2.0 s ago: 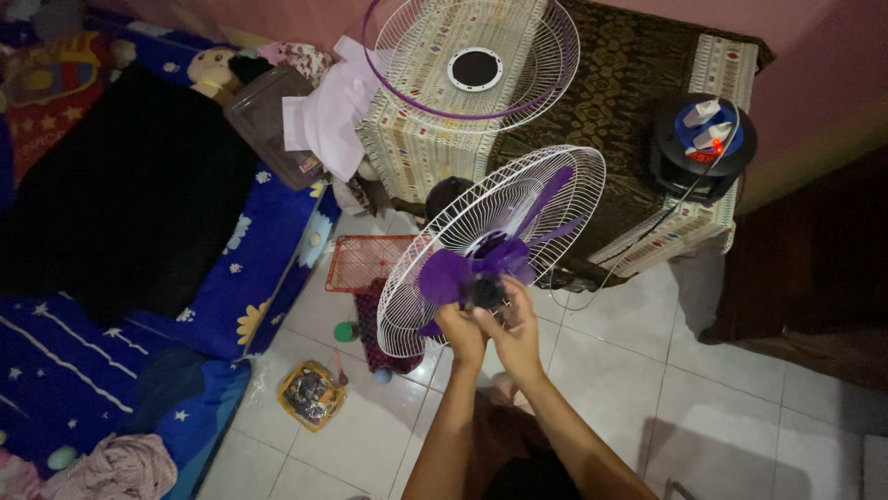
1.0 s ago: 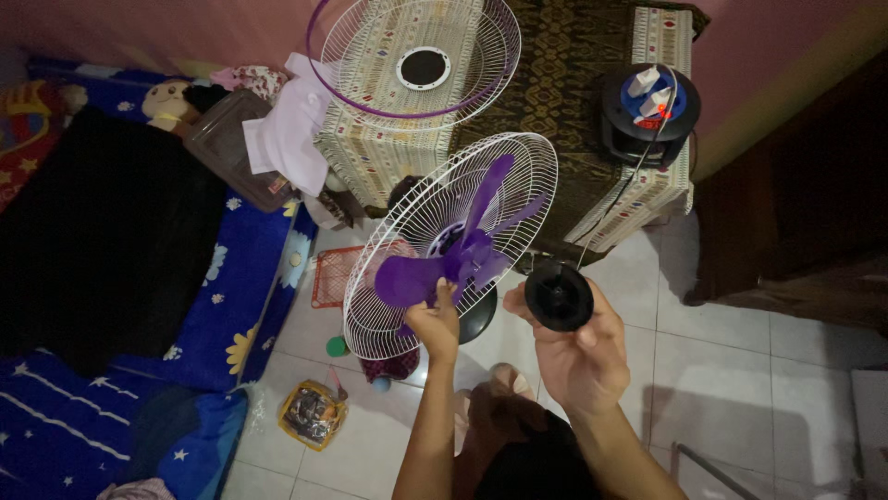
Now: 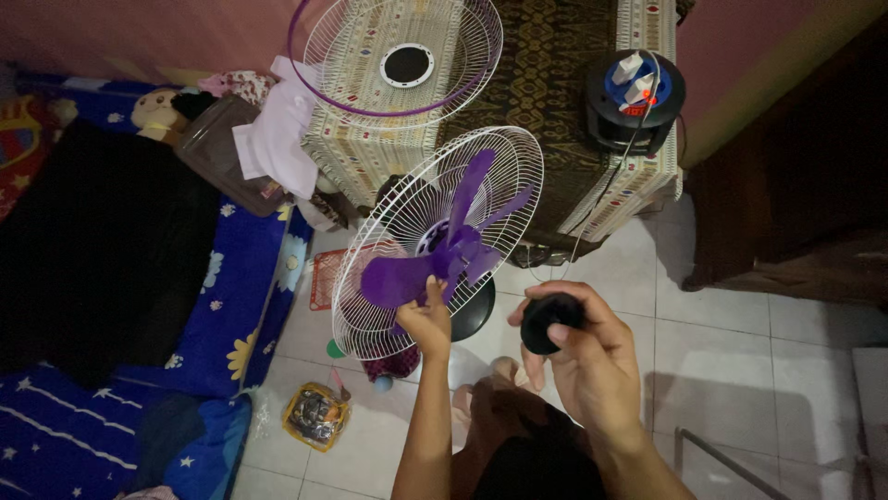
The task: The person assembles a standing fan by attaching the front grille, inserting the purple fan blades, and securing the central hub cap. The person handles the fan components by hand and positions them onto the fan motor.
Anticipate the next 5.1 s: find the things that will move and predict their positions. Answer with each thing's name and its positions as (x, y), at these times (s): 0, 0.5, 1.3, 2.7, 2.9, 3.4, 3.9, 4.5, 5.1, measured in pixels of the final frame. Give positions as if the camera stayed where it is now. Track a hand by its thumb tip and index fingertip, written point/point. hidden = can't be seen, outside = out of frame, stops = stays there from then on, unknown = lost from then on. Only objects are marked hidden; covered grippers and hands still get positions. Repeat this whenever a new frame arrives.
black fan hub cap: (551, 322) (557, 343) (518, 299) (476, 263) (474, 261) (468, 259) stops
right hand: (558, 325)/(536, 294) (564, 332)/(542, 318) (550, 282)/(504, 271) (472, 273)/(483, 256) (469, 271)/(479, 254) (466, 269)/(472, 257) (469, 253)/(476, 262) (466, 268)/(466, 250) (478, 242)/(476, 254)

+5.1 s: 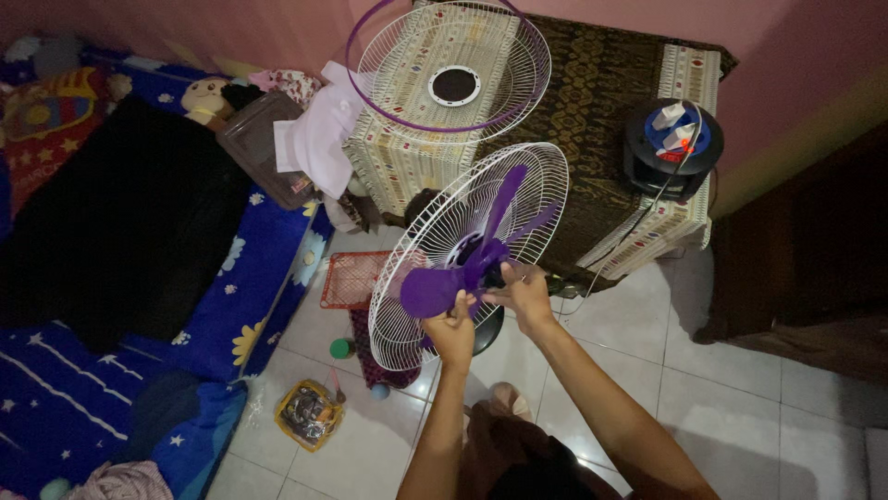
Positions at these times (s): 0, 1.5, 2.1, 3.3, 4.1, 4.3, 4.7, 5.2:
right hand: (506, 264)/(501, 275) (494, 292)/(504, 270) (494, 291)/(502, 281) (495, 295)/(499, 278) (493, 295)/(509, 286) (511, 280)/(513, 277) (515, 282)/(514, 272) (495, 288)/(511, 272)

